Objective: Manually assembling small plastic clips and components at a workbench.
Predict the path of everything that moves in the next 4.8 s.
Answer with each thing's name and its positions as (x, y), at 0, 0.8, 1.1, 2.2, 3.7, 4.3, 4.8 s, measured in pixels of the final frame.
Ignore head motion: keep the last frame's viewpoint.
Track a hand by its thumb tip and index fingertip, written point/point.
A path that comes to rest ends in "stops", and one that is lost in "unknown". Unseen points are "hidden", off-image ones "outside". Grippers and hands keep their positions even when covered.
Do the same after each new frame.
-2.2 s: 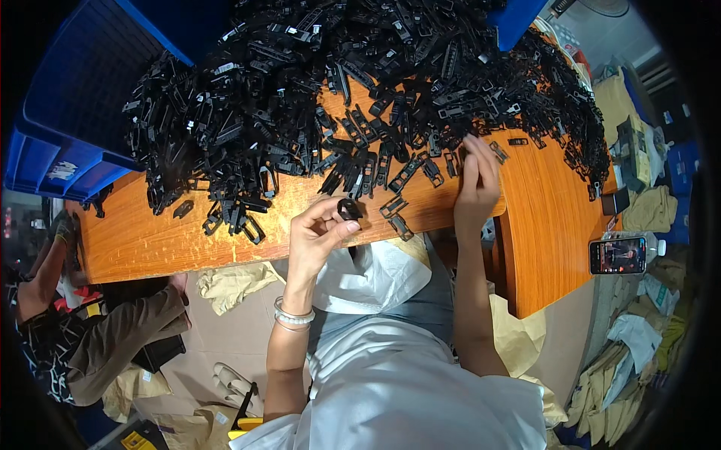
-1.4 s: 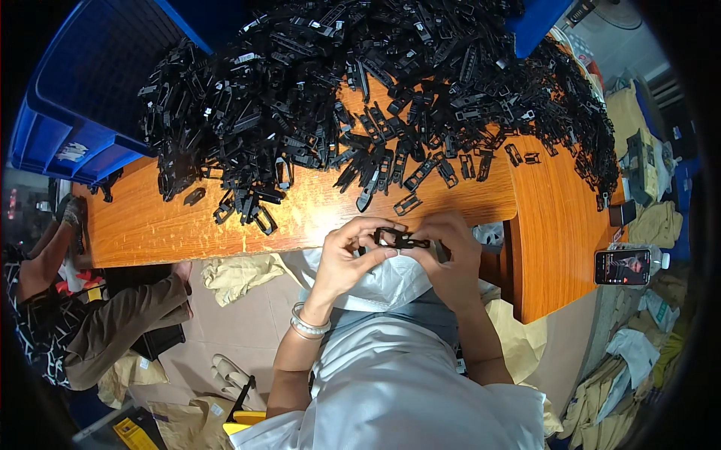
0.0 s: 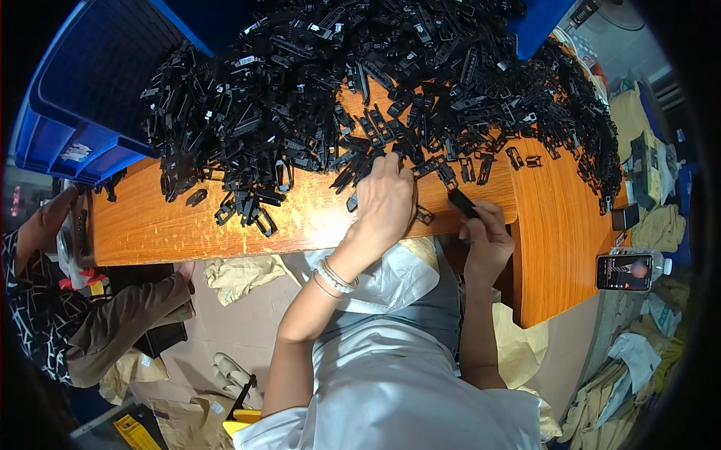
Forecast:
black plastic clip frame: (463, 204) (422, 200) (441, 195) (441, 192) hidden hidden hidden
small black buckle insert: (422, 215) (422, 215) (422, 215) (422, 215) (421, 213) (382, 237) hidden
left hand: (406, 182)/(402, 182) (427, 201)/(428, 201) (431, 174)/(434, 179) (378, 83)/(376, 71) (291, 182)/(283, 184) (367, 227)/(388, 229) (374, 225)/(392, 239)
right hand: (472, 217)/(467, 211) (440, 206)/(438, 206) (454, 199)/(446, 191) (464, 202)/(455, 190) (422, 230)/(420, 224) (401, 247)/(390, 244) (401, 256)/(387, 249)

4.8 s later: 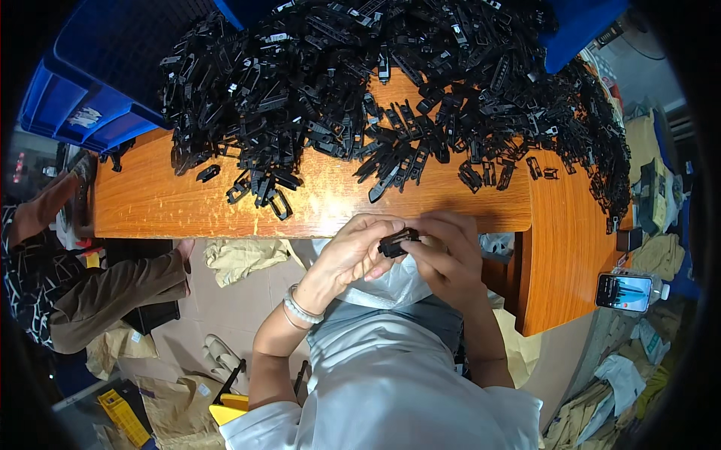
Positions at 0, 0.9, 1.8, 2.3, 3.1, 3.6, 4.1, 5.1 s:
black plastic clip frame: (397, 242) (418, 208) (401, 212) (397, 210) (417, 186) (414, 219) (404, 218) hidden
black plastic clip lever: (381, 188) (356, 182) (397, 204) hidden hidden hidden hidden hidden
black clip cover with metal spring: hidden hidden hidden hidden hidden (404, 183) (405, 200) hidden
left hand: (393, 218)/(409, 233) (358, 201)/(359, 188) (378, 203)/(388, 224) (408, 213)/(408, 222) (385, 79)/(381, 72) (398, 196)/(408, 171) (396, 232)/(403, 192) (327, 161)/(325, 151)
right hand: (417, 251)/(406, 243) (431, 213)/(428, 213) (414, 220)/(415, 216) (417, 219)/(415, 204) (429, 197)/(430, 185) (435, 219)/(433, 201) (424, 228)/(429, 203) (398, 253)/(390, 239)

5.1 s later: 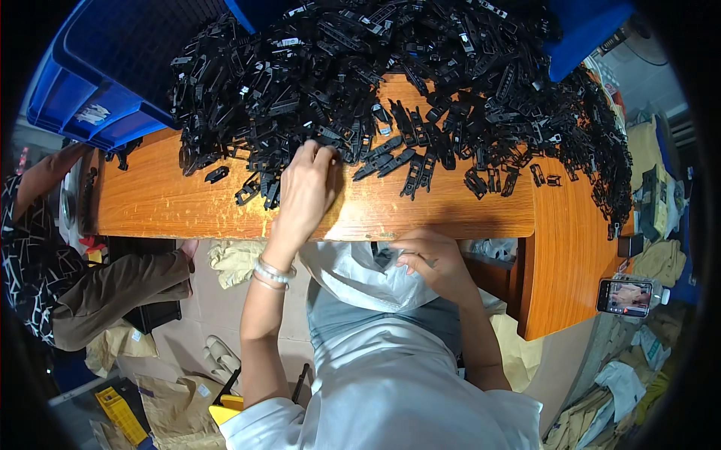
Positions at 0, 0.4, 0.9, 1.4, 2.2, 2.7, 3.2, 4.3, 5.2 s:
black plastic clip frame: hidden hidden (377, 192) (410, 219) (448, 212) (436, 207) (411, 216) (445, 190) (410, 232)
small black buckle insert: (473, 186) (473, 186) (471, 177) (436, 211) hidden hidden hidden hidden hidden
black plastic clip lever: (411, 178) (411, 178) (411, 178) (411, 178) (415, 168) (417, 195) (409, 209) hidden hidden
left hand: (336, 165)/(334, 155) (338, 162)/(335, 154) (387, 203)/(372, 170) (408, 233)/(407, 204) (416, 194)/(416, 187) (407, 206)/(406, 201) (423, 221)/(420, 219) (415, 81)/(413, 79) (406, 248)/(410, 215)
right hand: (405, 257)/(397, 243) (417, 243)/(412, 236) (477, 176)/(482, 169) (445, 219)/(438, 206) (447, 231)/(447, 218) (456, 211)/(448, 211) (433, 224)/(432, 222) (460, 198)/(455, 191) (429, 238)/(432, 214)

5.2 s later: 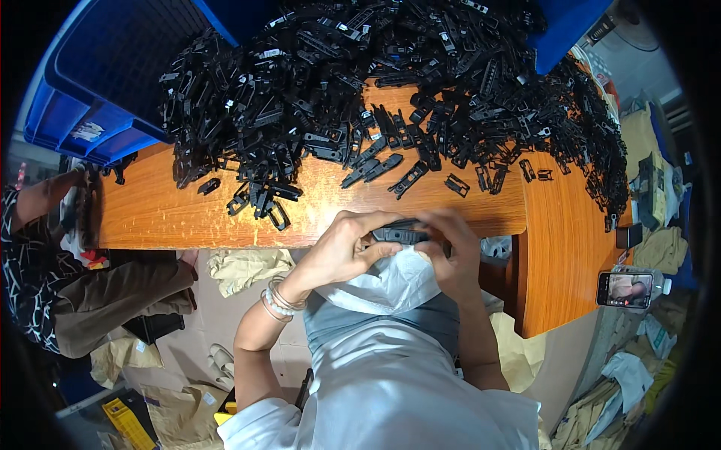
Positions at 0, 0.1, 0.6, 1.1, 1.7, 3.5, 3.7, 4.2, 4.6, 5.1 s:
black plastic clip frame: (400, 235) (401, 234) (379, 265) hidden hidden hidden hidden hidden hidden hidden
black plastic clip frame: hidden hidden hidden (348, 181) (398, 224) (423, 214) (412, 213) (457, 187) (446, 189) (416, 211)
small black buckle insert: (456, 186) (456, 186) (456, 186) (451, 187) (410, 229) hidden hidden hidden hidden hidden
black plastic clip lever: (409, 179) (409, 179) (409, 179) (409, 179) (409, 179) (420, 205) (412, 205) hidden hidden hidden
black clip cover with metal spring: hidden hidden hidden hidden hidden hidden hidden hidden (408, 98) (418, 194)
left hand: (396, 251)/(399, 218) (398, 253)/(400, 222) (330, 165)/(332, 157) (336, 182)/(344, 171) (389, 225)/(400, 209) (406, 222)/(411, 219) (417, 222)/(418, 215) (416, 107)/(416, 98) (402, 107)/(403, 98) (410, 222)/(414, 189)
right hand: (420, 240)/(420, 216) (419, 238)/(422, 216) (398, 263)/(388, 251) (455, 199)/(456, 192) (413, 239)/(413, 225) (442, 219)/(439, 218) (425, 231)/(429, 221) (463, 198)/(461, 189) (457, 200)/(459, 187) (431, 216)/(438, 191)

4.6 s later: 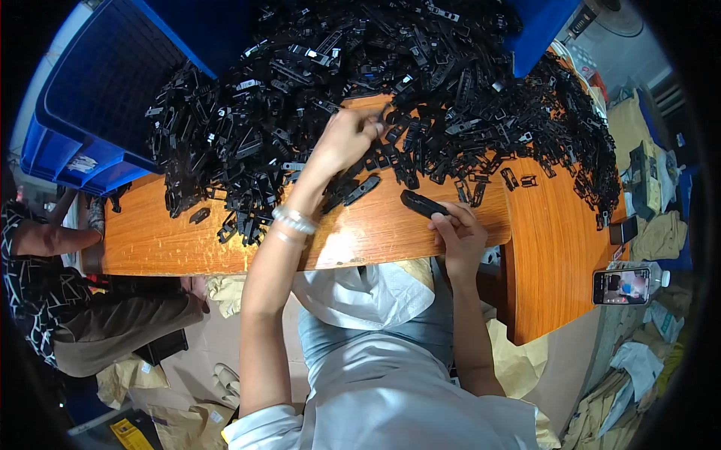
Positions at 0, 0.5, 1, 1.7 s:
black plastic clip frame: (425, 206) (392, 232) (382, 247) hidden
black clip cover with metal spring: (381, 117) (393, 216) (381, 240) hidden
left hand: (376, 128)/(377, 118) (386, 243)/(389, 211) (376, 262)/(386, 240) (316, 194)/(311, 187)
right hand: (436, 216)/(439, 202) (408, 235)/(413, 211) (406, 250)/(398, 231) (465, 200)/(468, 196)

